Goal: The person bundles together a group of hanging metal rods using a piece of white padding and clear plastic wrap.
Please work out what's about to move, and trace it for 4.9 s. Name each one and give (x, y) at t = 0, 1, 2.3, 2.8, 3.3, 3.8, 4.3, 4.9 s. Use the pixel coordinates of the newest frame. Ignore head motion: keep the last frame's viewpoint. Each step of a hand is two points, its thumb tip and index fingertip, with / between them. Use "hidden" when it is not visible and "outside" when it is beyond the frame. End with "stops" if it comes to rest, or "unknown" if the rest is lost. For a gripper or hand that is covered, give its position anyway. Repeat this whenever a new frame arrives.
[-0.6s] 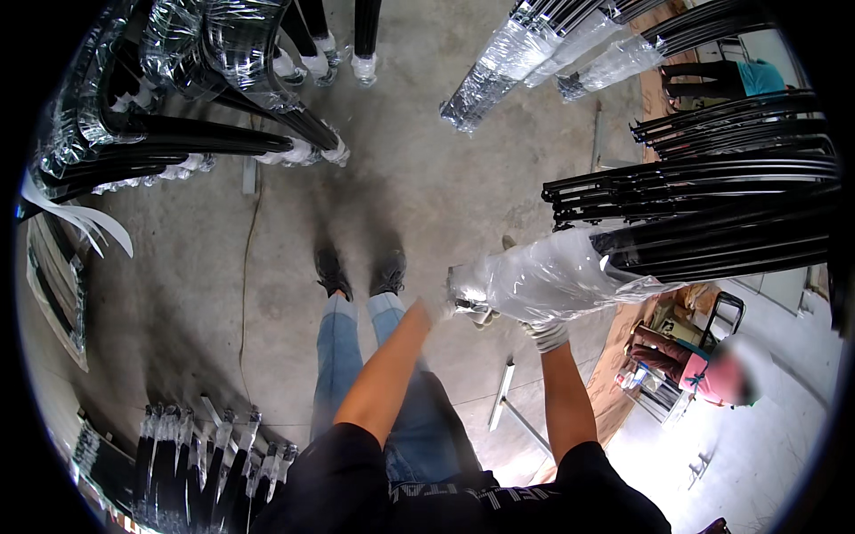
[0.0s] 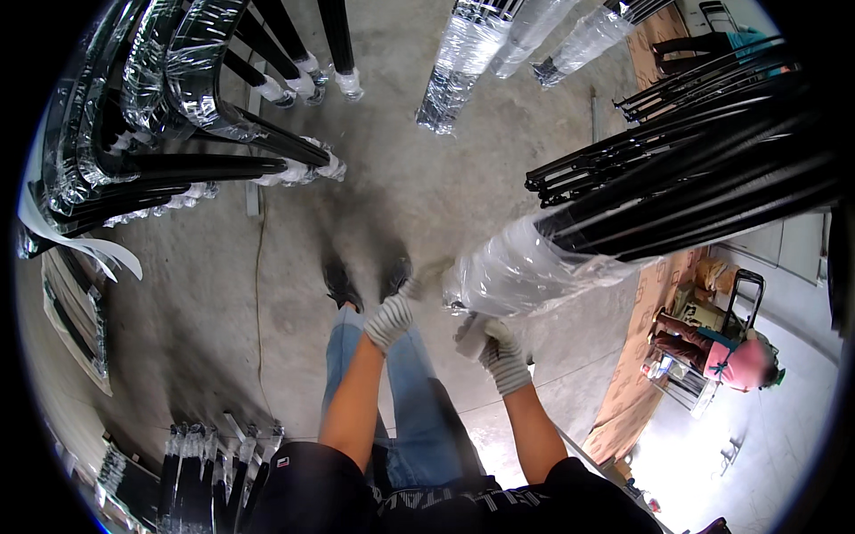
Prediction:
bundle of curved black metal rods with wrapped end: (655, 214) (514, 147) (624, 165) (703, 193) (701, 183) (666, 178) (679, 185) (524, 110)
roll of clear plastic wrap: (472, 335) (519, 300) (442, 215) (422, 235) (417, 279) (461, 292) (538, 313) hidden
left hand: (443, 304)/(444, 267) (473, 301)/(475, 275) (438, 235)/(446, 227) (434, 262)/(442, 233) (426, 298)/(430, 258) (442, 318)/(434, 277) (495, 305)/(502, 264) (437, 275)/(438, 251)
right hand: (489, 328)/(475, 315) (539, 274)/(521, 270) (490, 257)/(494, 256) (518, 257)/(522, 247) (507, 249)/(515, 230) (439, 305)/(454, 277) (521, 327)/(539, 276) (480, 230)/(491, 206)

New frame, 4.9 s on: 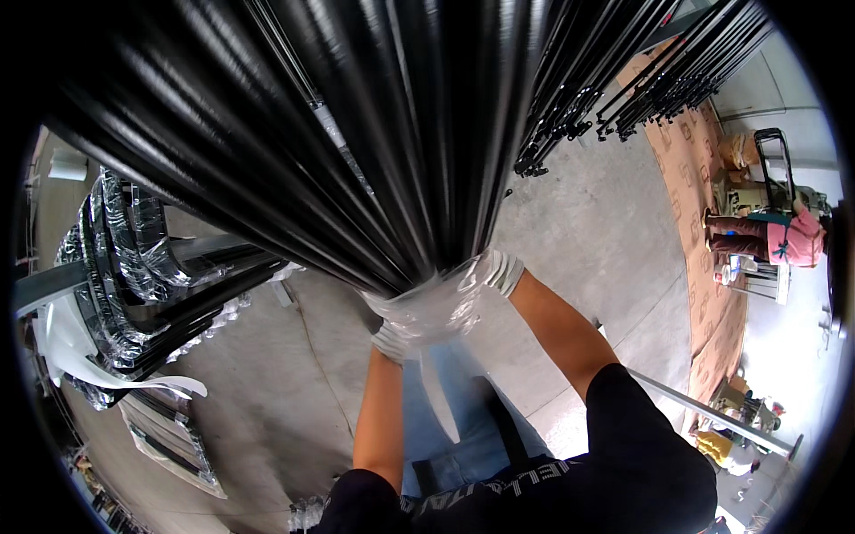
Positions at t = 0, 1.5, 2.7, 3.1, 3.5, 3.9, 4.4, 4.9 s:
bundle of curved black metal rods with wrapped end: (374, 147) (413, 127) hidden hidden hidden hidden hidden hidden
roll of clear plastic wrap: hidden (351, 330) (344, 394) (363, 258) (362, 337) (391, 433) (467, 304) (541, 245)
left hand: (422, 301)/(414, 279) (379, 316)/(354, 306) (369, 401)/(352, 372) (382, 299)/(371, 243) (342, 323)/(377, 280) (312, 427)/(415, 346) (428, 295)/(415, 262) (327, 86)/(144, 137)
right hand: (436, 247)/(445, 218) (412, 275)/(414, 256) (421, 314)/(436, 286) unknown

